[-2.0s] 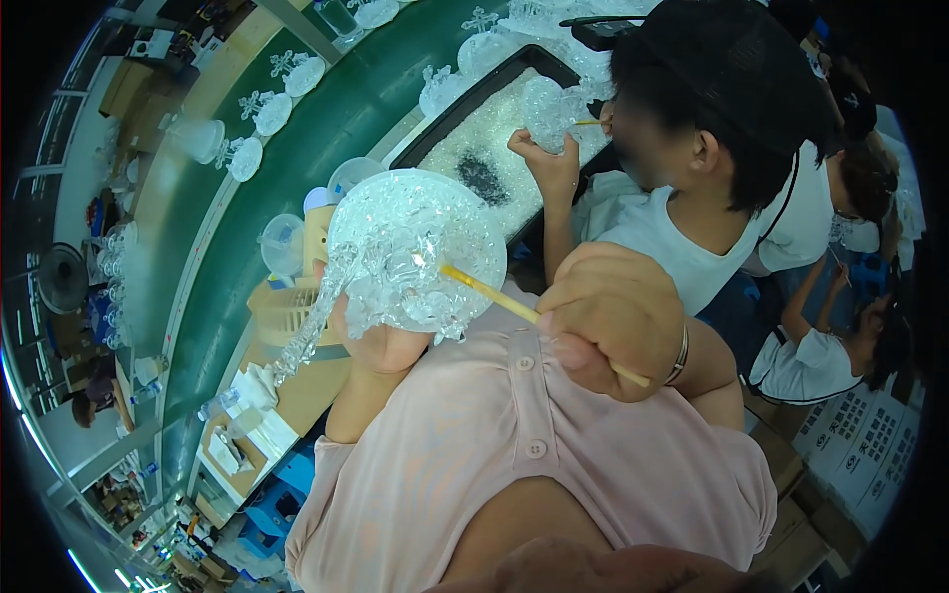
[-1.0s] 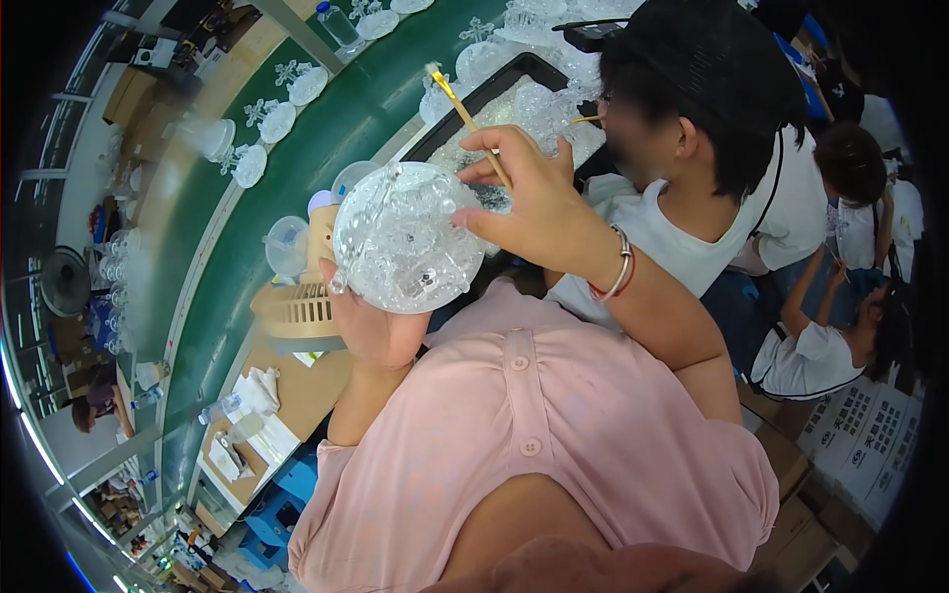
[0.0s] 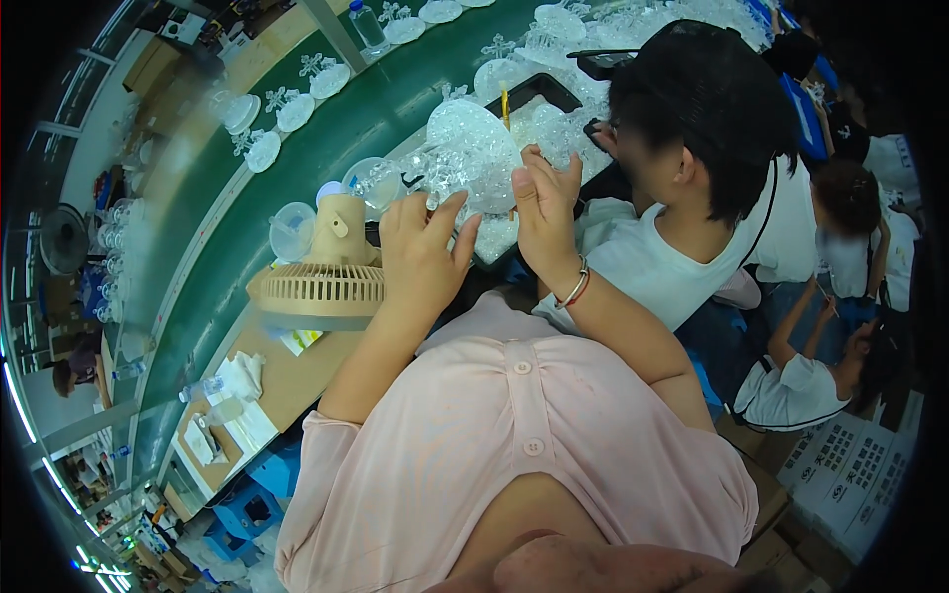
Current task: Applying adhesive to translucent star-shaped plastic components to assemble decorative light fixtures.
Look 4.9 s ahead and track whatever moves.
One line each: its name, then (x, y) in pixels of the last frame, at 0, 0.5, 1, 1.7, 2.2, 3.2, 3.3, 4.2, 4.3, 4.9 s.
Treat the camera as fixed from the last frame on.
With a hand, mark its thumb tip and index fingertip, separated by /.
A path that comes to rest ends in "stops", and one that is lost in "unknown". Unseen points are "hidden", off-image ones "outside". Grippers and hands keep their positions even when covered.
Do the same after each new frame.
clear plastic cross ornament on a round white base: (463, 160) (464, 144) (472, 152) (456, 162) (438, 168) (444, 188) (439, 197) (419, 234) (419, 235) (400, 251)
small wooden brush with a gold ferrule: (507, 119) (515, 126) (516, 115) (503, 131) (482, 159) (470, 127) (458, 134) hidden hidden (444, 156)
left hand: (470, 221)/(461, 199) (478, 208)/(469, 189) (465, 187)/(451, 168) (461, 193)/(451, 186) (452, 200)/(440, 183) (339, 235)/(351, 201) (342, 227)/(375, 189) unknown
right hand: (517, 175)/(517, 160) (516, 165)/(516, 151) (528, 162)/(516, 171) (500, 190)/(493, 177) (472, 211)/(472, 189) (525, 172)/(483, 165) (523, 176)/(479, 169) (475, 215)/(481, 188) (477, 211)/(480, 190) (474, 213)/(461, 187)

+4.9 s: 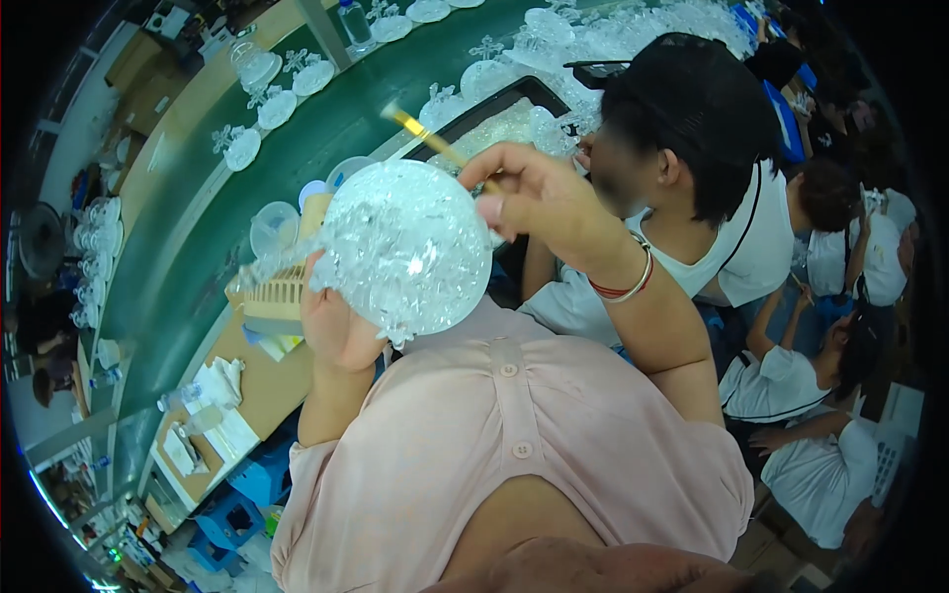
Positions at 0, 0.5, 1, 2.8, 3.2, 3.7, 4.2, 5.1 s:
clear plastic cross ornament on a round white base: (402, 251) (400, 271) (405, 265) (433, 287) (433, 280) (439, 248) (406, 198) (407, 212)
small wooden brush with a gold ferrule: (451, 154) (454, 227) (479, 229) (438, 214) (456, 183) (475, 153) (491, 129) (447, 132)
left hand: (307, 248)/(353, 201) (299, 243)/(360, 196) (301, 240)/(370, 197) (325, 281)/(379, 238) (321, 269)/(391, 225) (356, 237)/(412, 207) (315, 211)/(365, 165) (331, 255)/(375, 196)
right hand: (481, 213)/(466, 187) (473, 270)/(458, 240) (474, 258)/(461, 237) (489, 259)/(476, 223) (483, 251)/(475, 215) (482, 223)/(480, 189) (494, 141)/(493, 141) (454, 182)/(452, 160)

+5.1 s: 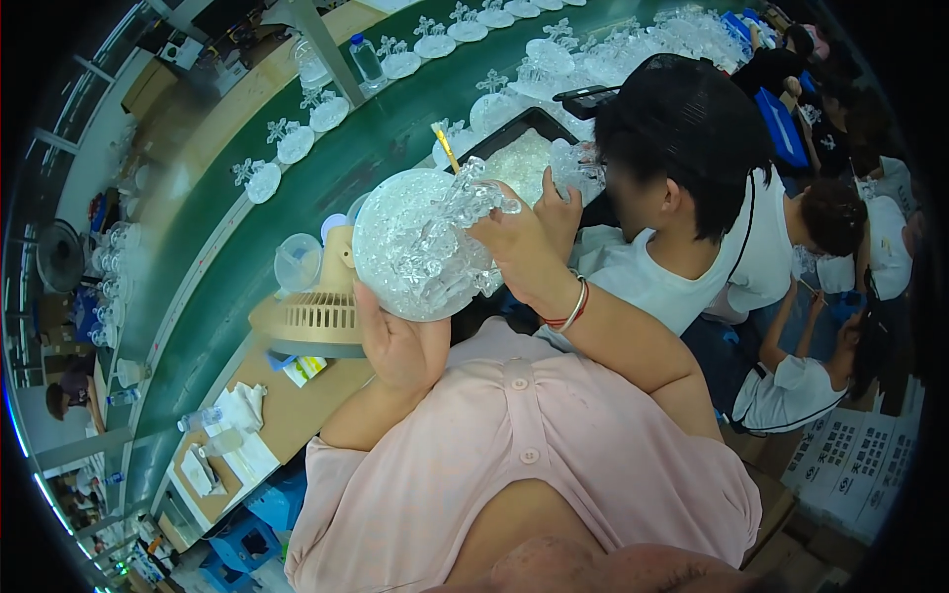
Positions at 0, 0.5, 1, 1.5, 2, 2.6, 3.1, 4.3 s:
clear plastic cross ornament on a round white base: (424, 243) (426, 244) (431, 257) (437, 264) (438, 267) (437, 267) (443, 271) (423, 247)
small wooden brush with a gold ferrule: (457, 169) (452, 172) (445, 189) (444, 192) (428, 197) (416, 201) (398, 211) (534, 236)
left hand: (356, 283)/(394, 229) (346, 281)/(390, 227) (351, 263)/(402, 226) (359, 276)/(407, 240) unknown
right hand: (465, 214)/(462, 194) (457, 223)/(457, 199) (449, 233)/(445, 202) (454, 229)/(447, 212) (460, 218)/(452, 218) (458, 213)/(449, 215) (468, 228)/(455, 223) (578, 240)/(577, 221)

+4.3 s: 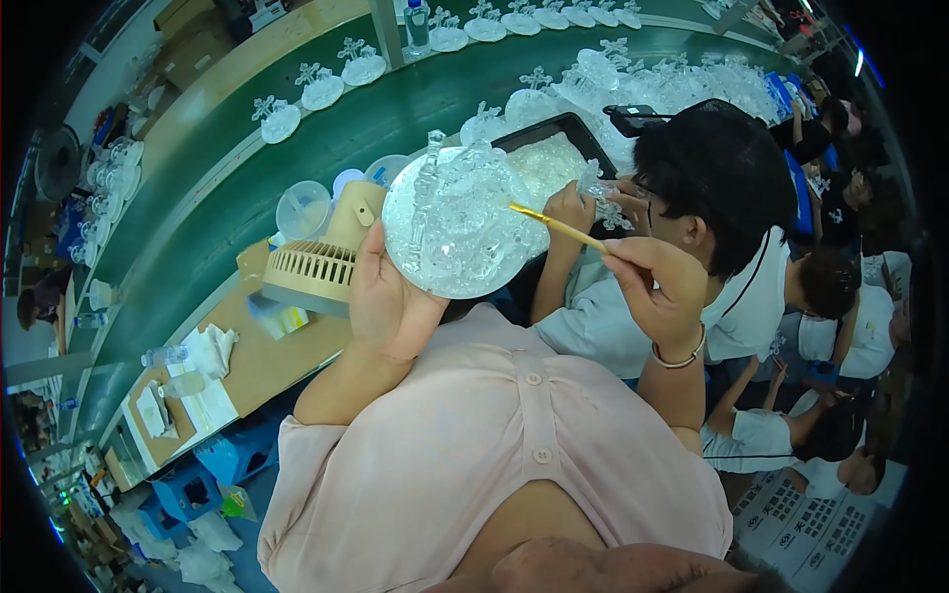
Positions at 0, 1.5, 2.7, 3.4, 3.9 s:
clear plastic cross ornament on a round white base: (458, 219) hidden (496, 246) (496, 248) (485, 249)
small wooden brush with a gold ferrule: (575, 234) (586, 245) (592, 242) (584, 257) (583, 257)
right hand: (615, 248)/(620, 230) (583, 268)/(597, 255) (589, 252)/(599, 248) (588, 271)/(599, 263) (578, 269)/(590, 260)

